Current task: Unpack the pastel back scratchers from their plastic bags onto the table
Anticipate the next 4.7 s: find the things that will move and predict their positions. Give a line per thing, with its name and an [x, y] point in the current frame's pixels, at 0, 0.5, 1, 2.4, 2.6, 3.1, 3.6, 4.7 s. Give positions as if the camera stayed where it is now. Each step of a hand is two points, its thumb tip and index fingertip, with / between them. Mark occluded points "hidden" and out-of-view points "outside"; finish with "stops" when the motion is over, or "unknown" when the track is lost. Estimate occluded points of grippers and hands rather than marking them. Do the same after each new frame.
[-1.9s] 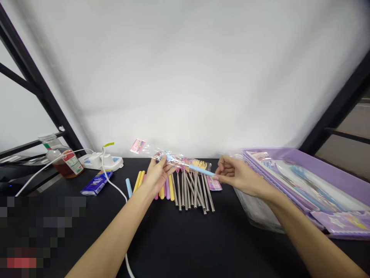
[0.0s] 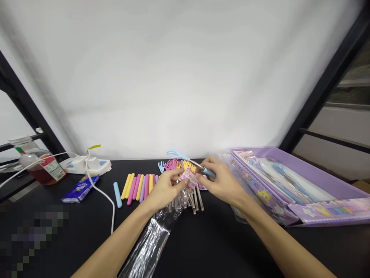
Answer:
blue back scratcher: [201, 168] [215, 161] [208, 163] [237, 165] [229, 150] [198, 172] [201, 163] [192, 185]
clear plastic bag: [155, 236] [157, 229] [185, 223] [242, 189] [243, 191] hidden hidden hidden
pink label card: [189, 178] [207, 173] [205, 182] stops
blue handle sleeve: hidden hidden hidden hidden hidden [185, 178] [147, 171] [156, 180]
left hand: [194, 180]/[194, 173] [180, 168]/[176, 165] [174, 159]/[169, 159] unknown
right hand: [197, 174]/[196, 176] [210, 168]/[215, 174] [197, 171]/[204, 176] [238, 169]/[237, 167] [225, 148]/[221, 143] [208, 148]/[216, 167] [206, 142]/[204, 148] [187, 170]/[189, 163]

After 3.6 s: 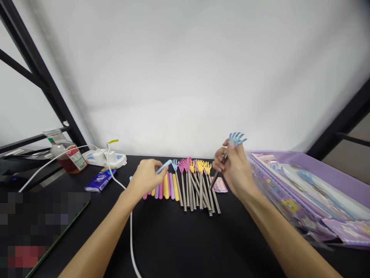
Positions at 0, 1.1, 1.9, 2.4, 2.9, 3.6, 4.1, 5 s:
blue back scratcher: [222, 164] [206, 185] [205, 187] hidden hidden hidden hidden hidden
blue back scratcher: hidden hidden hidden hidden hidden [213, 168] [196, 176] [224, 180]
clear plastic bag: hidden hidden hidden hidden hidden [206, 163] [173, 161] [207, 221]
pink-purple label card: hidden hidden hidden hidden hidden [180, 139] [144, 140] [197, 158]
blue handle sleeve: [162, 168] [170, 176] [161, 183] stops
left hand: [167, 165]/[163, 172] [176, 172]/[173, 175] [205, 183]/[205, 177] [228, 176]/[229, 174] [311, 202]/[308, 192] [218, 159]/[216, 157] [176, 151]/[172, 151] [208, 175]/[206, 167]
right hand: [230, 142]/[226, 148] [202, 169]/[204, 162] [215, 193]/[214, 194] [253, 183]/[247, 185] unknown

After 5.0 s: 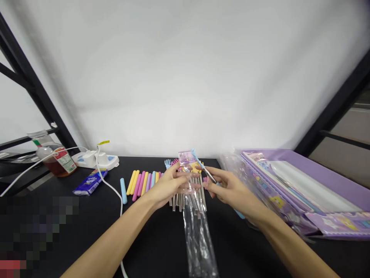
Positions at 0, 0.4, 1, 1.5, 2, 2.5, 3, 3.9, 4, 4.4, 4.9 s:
blue back scratcher: [213, 179] [218, 173] [224, 164] [220, 167] [272, 159] [253, 167] [256, 169] [239, 155] [217, 162] [192, 182] [194, 183]
clear plastic bag: [197, 220] [165, 229] [166, 218] [173, 220] [252, 183] [252, 195] [253, 194] [247, 196] hidden hidden hidden
pink-purple label card: [186, 158] [203, 170] [213, 176] [211, 183] stops
blue handle sleeve: hidden hidden hidden hidden hidden hidden hidden [165, 163] [163, 159] [155, 175] [151, 177]
left hand: [197, 175]/[196, 167] [198, 188]/[199, 171] [181, 170]/[184, 159] [184, 168]/[184, 159] [227, 155]/[227, 155] [237, 180]/[232, 170] unknown
right hand: [201, 183]/[193, 170] [205, 172]/[199, 167] [218, 168]/[219, 174] [212, 171]/[215, 175] [258, 166]/[260, 163] [255, 173]/[253, 176] [250, 169]/[249, 169] [248, 133]/[247, 146] [223, 142]/[220, 143] [191, 168]/[190, 167] [195, 169]/[196, 168]

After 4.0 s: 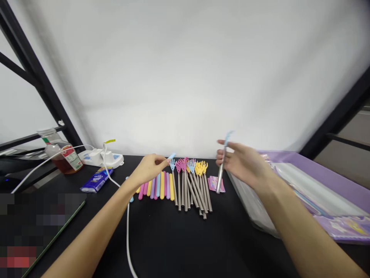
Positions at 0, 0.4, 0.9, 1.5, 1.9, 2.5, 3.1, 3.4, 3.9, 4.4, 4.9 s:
blue back scratcher: [223, 162] [197, 182] [198, 183] [198, 183] [198, 183] hidden hidden hidden hidden hidden hidden
blue back scratcher: hidden hidden hidden hidden [292, 165] [192, 163] [196, 173] [234, 183] [225, 173] [232, 168] [245, 159]
clear plastic bag: hidden hidden hidden hidden [288, 158] [186, 159] [176, 159] [164, 162] [176, 222] [161, 219] [159, 199]
pink label card: hidden hidden hidden hidden [275, 116] [159, 136] [153, 137] [170, 144] [205, 158] [212, 176] [225, 164]
blue handle sleeve: [168, 159] [160, 174] [156, 176] [152, 179] stops
left hand: [171, 161]/[165, 171] [163, 173]/[156, 178] [170, 171]/[167, 171] [273, 189]/[268, 185] [280, 177]/[276, 178] [193, 156]/[189, 153] [173, 150]/[173, 150] [160, 152]/[155, 147] [207, 177]/[205, 160] [201, 183]/[206, 168] [184, 165]/[185, 159]
right hand: [229, 143]/[225, 144] [196, 168]/[194, 167] [200, 169]/[200, 168] [288, 183]/[291, 184] [281, 163]/[283, 165] [210, 176]/[215, 177] [209, 184]/[210, 178] [236, 185]/[219, 165] [210, 176]/[202, 167] [218, 169]/[217, 173] [228, 162]/[230, 169]

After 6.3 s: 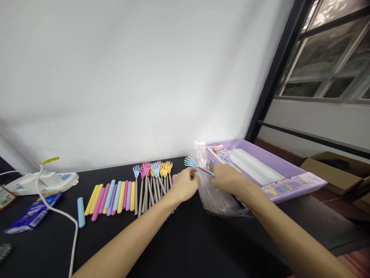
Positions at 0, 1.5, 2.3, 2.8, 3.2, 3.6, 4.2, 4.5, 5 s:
blue back scratcher: [210, 173] [158, 155] [141, 174] [145, 174] [161, 180] [170, 199] stops
purple back scratcher: hidden hidden hidden hidden hidden hidden hidden [202, 148] [131, 176]
clear plastic bag: hidden hidden hidden hidden hidden hidden hidden [196, 143] [124, 173]
pink label card: hidden hidden hidden hidden hidden hidden hidden [169, 117] [83, 157]
blue handle sleeve: hidden [135, 179] [120, 186] [121, 189] [118, 184] [118, 189] stops
left hand: [201, 177]/[200, 170] [131, 182]/[118, 198] [120, 186]/[114, 198] [122, 184]/[114, 200] [131, 185]/[121, 201] [164, 179]/[162, 185] [231, 183]/[234, 178] [202, 158]/[201, 153] [133, 163]/[139, 158]
right hand: [215, 178]/[214, 176] [189, 122]/[187, 139] [145, 151]/[150, 157] [150, 151]/[154, 156] [154, 164]/[158, 164] [180, 154]/[179, 153] [242, 168]/[243, 167] [207, 151]/[205, 153] [164, 178]/[161, 178]

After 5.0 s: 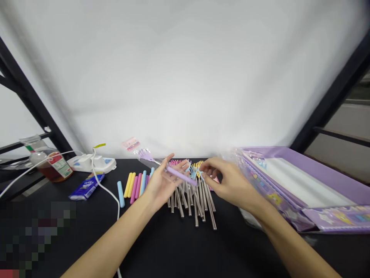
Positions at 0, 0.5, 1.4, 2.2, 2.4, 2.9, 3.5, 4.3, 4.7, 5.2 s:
purple back scratcher: [168, 168] [176, 169] [209, 167] [213, 163] [209, 169] [212, 167] [223, 164] [260, 161] [257, 168] [245, 172]
clear plastic bag: [162, 164] [167, 164] [166, 232] [179, 234] [177, 233] [176, 233] [177, 228] [258, 189] [259, 199] [256, 196]
pink label card: [131, 144] [140, 148] [186, 176] [197, 177] [196, 176] [200, 182] [214, 174] [212, 178] stops
left hand: [171, 156]/[174, 152] [154, 155]/[163, 153] [186, 165]/[183, 170] [192, 196]/[199, 169] [191, 200]/[197, 165] [190, 204]/[201, 165] [182, 182]/[183, 159] [246, 179]/[243, 172] [251, 193]/[248, 180] [242, 186]/[241, 168]
right hand: [202, 176]/[198, 175] [196, 183]/[201, 190] [198, 174]/[191, 165] [207, 168]/[203, 168] [208, 171]/[201, 174] [202, 176]/[202, 177] [218, 170]/[222, 175] [259, 171]/[263, 170] [256, 176]/[259, 177] [248, 179]/[247, 183]

